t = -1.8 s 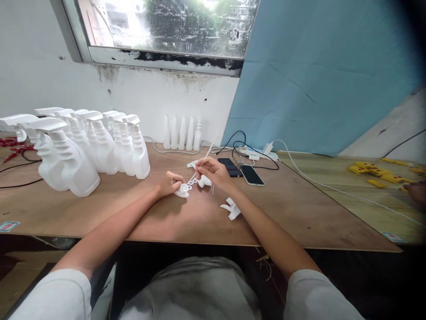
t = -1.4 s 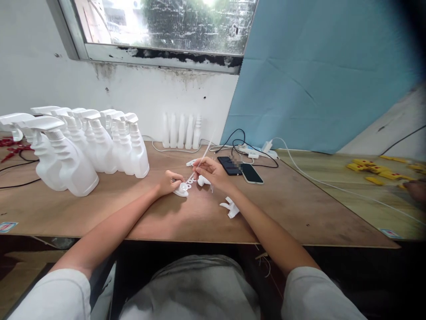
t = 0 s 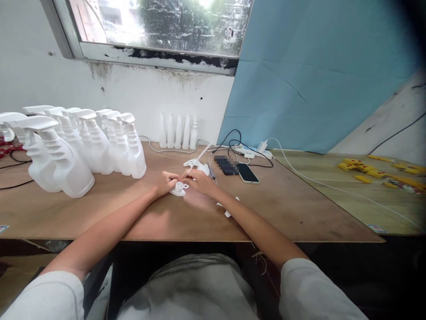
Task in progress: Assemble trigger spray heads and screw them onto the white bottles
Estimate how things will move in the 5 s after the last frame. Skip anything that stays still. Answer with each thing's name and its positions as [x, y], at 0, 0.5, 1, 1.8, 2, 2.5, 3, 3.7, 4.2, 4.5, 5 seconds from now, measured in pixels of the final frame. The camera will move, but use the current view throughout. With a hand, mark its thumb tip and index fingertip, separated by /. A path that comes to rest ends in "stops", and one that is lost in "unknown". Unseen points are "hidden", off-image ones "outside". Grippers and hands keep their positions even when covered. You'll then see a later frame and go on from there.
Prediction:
white trigger spray head: [178, 190] [177, 190] [177, 190] [232, 176] [233, 173] [228, 176] [288, 125] [322, 87] [234, 113] [229, 110] [195, 126]
thin white dip tube: [196, 163] [189, 159] [192, 160] [231, 140] [233, 135] [229, 141] [266, 100] [239, 113] [207, 125] [201, 130] hidden
white plastic bottle: [162, 132] [162, 132] [162, 132] [162, 132] [162, 132] [158, 129] [175, 158] [176, 160] [182, 166] [188, 173] [191, 175]
left hand: [176, 181]/[180, 187] [176, 181]/[178, 186] [178, 179]/[178, 185] [171, 145]/[169, 137] [171, 145]/[168, 136] [171, 136]/[164, 128] [176, 167]/[169, 154] [169, 168]/[171, 155] [177, 171]/[179, 160] [183, 179]/[186, 166] [186, 183]/[189, 167]
right hand: [184, 179]/[181, 182] [182, 180]/[181, 184] [181, 181]/[180, 185] [231, 158]/[231, 165] [233, 155]/[232, 163] [229, 159]/[230, 150] [270, 117]/[278, 98] [262, 91]/[248, 109] [202, 120]/[198, 136] [200, 129]/[192, 129] [191, 143]/[184, 142]

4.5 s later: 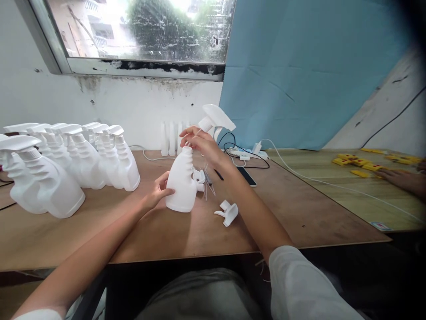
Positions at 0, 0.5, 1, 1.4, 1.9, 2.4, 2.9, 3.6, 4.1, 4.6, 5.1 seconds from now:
white trigger spray head: [216, 118] [182, 137] [181, 142] [179, 148] [181, 150] [184, 153] [185, 156] [185, 157] [185, 158] [179, 160] [58, 148]
white plastic bottle: [182, 183] [184, 186] [183, 188] [180, 199] [185, 197] [183, 200] [183, 202] [183, 203] [184, 203] [182, 205] [89, 190]
left hand: [176, 190]/[179, 176] [179, 194]/[182, 178] [181, 197]/[181, 176] [168, 184]/[186, 178] [194, 196]/[181, 169] [163, 140]/[177, 132] [185, 151]/[188, 148] [184, 153]/[186, 149] [184, 155]/[187, 150] [178, 221]/[174, 199] [98, 208]/[80, 204]
right hand: [189, 139]/[181, 139] [178, 155]/[172, 154] [179, 154]/[171, 157] [180, 162]/[171, 165] [183, 166]/[176, 162] [186, 169]/[181, 162] [181, 172]/[180, 166] [190, 168]/[179, 167] [181, 174]/[178, 167] [182, 176]/[174, 168] [191, 200]/[187, 185]

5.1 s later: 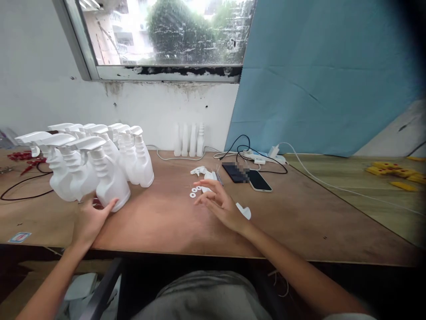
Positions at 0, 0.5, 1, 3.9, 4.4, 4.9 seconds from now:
white trigger spray head: [90, 145] [73, 142] stops
white plastic bottle: [111, 183] [96, 180] stops
left hand: [118, 200]/[103, 195] [104, 194]/[81, 189] [107, 195]/[84, 188] unknown
right hand: [204, 199]/[200, 184] [212, 214]/[209, 198] [214, 212]/[209, 199] unknown

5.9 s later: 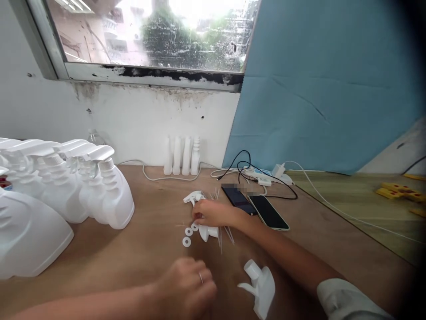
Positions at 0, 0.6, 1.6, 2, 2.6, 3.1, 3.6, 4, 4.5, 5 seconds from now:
white trigger spray head: [194, 196] [197, 198] [176, 223] [177, 224] [177, 224] [177, 225] [176, 223] [176, 222] [176, 219] [175, 218]
left hand: [216, 294]/[205, 297] [195, 210]/[201, 194] [173, 215]/[176, 218] [173, 216]/[176, 219] [174, 217]/[176, 221] [174, 221]/[179, 223] [187, 232]/[183, 220] [188, 229]/[183, 222] [185, 224]/[180, 214] [177, 224]/[181, 218]

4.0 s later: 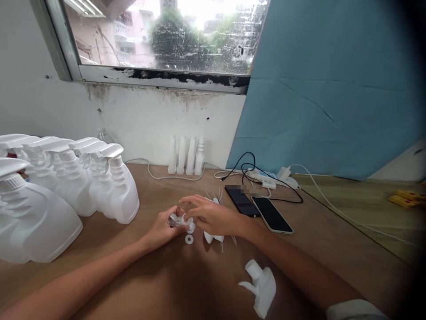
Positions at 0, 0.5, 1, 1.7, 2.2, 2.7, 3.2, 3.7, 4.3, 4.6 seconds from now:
thin white dip tube: hidden hidden hidden hidden hidden hidden hidden [223, 209] [226, 177] [209, 192]
left hand: [190, 226]/[186, 219] [188, 221]/[183, 212] [180, 220]/[184, 215] [175, 217]/[182, 216] [178, 220]/[181, 223] [177, 220]/[182, 221] [179, 222]/[180, 218] [181, 221]/[180, 212] stops
right hand: [198, 217]/[186, 225] [187, 223]/[185, 221] [186, 214]/[183, 216] [184, 216]/[182, 215] [184, 220]/[180, 218] [184, 220]/[179, 218] [212, 192]/[211, 193] [219, 196]/[225, 202] [226, 160]/[228, 164] [207, 179]/[207, 176]

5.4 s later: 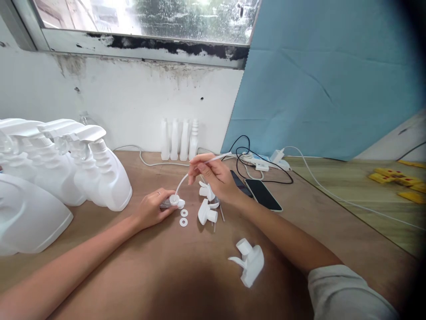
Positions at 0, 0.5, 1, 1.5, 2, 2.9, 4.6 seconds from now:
white trigger spray head: [173, 202] [173, 201] [173, 202] [173, 202] [172, 202] [173, 202] [345, 108]
thin white dip tube: [200, 165] [201, 170] [200, 170] [199, 175] [196, 171] [187, 162] hidden
left hand: [175, 206]/[177, 194] [176, 206]/[176, 195] [175, 206]/[176, 195] [175, 206]/[175, 195] [175, 207]/[175, 196] [177, 207]/[175, 199] [170, 143]/[156, 134]
right hand: [201, 165]/[192, 164] [199, 169]/[191, 172] [199, 170]/[191, 174] [199, 169]/[191, 173] [195, 167]/[187, 168] [175, 195]/[175, 199] [318, 124]/[321, 98]

